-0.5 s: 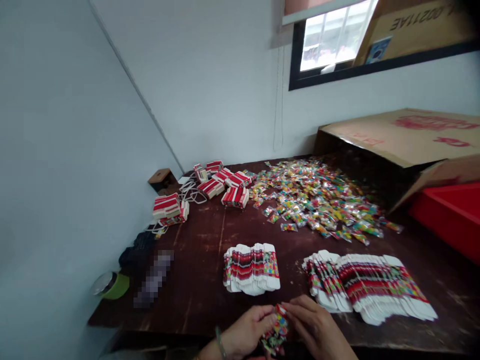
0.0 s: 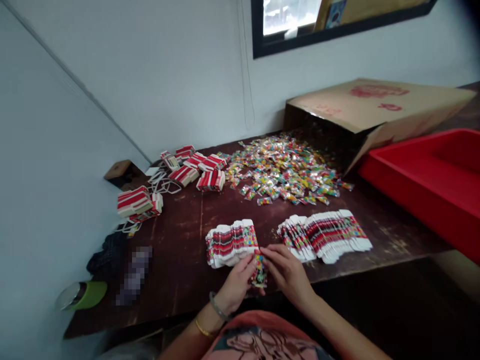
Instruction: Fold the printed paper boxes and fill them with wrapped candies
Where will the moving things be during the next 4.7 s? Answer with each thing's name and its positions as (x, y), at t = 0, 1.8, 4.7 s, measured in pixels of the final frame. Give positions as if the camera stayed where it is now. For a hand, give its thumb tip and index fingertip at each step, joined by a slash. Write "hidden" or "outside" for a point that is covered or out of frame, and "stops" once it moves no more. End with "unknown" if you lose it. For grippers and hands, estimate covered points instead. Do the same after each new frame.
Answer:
colorful printed paper box: (259, 270) (265, 288) (239, 304)
right hand: (267, 262)/(260, 253) (263, 287)/(262, 263) (240, 276)/(238, 282)

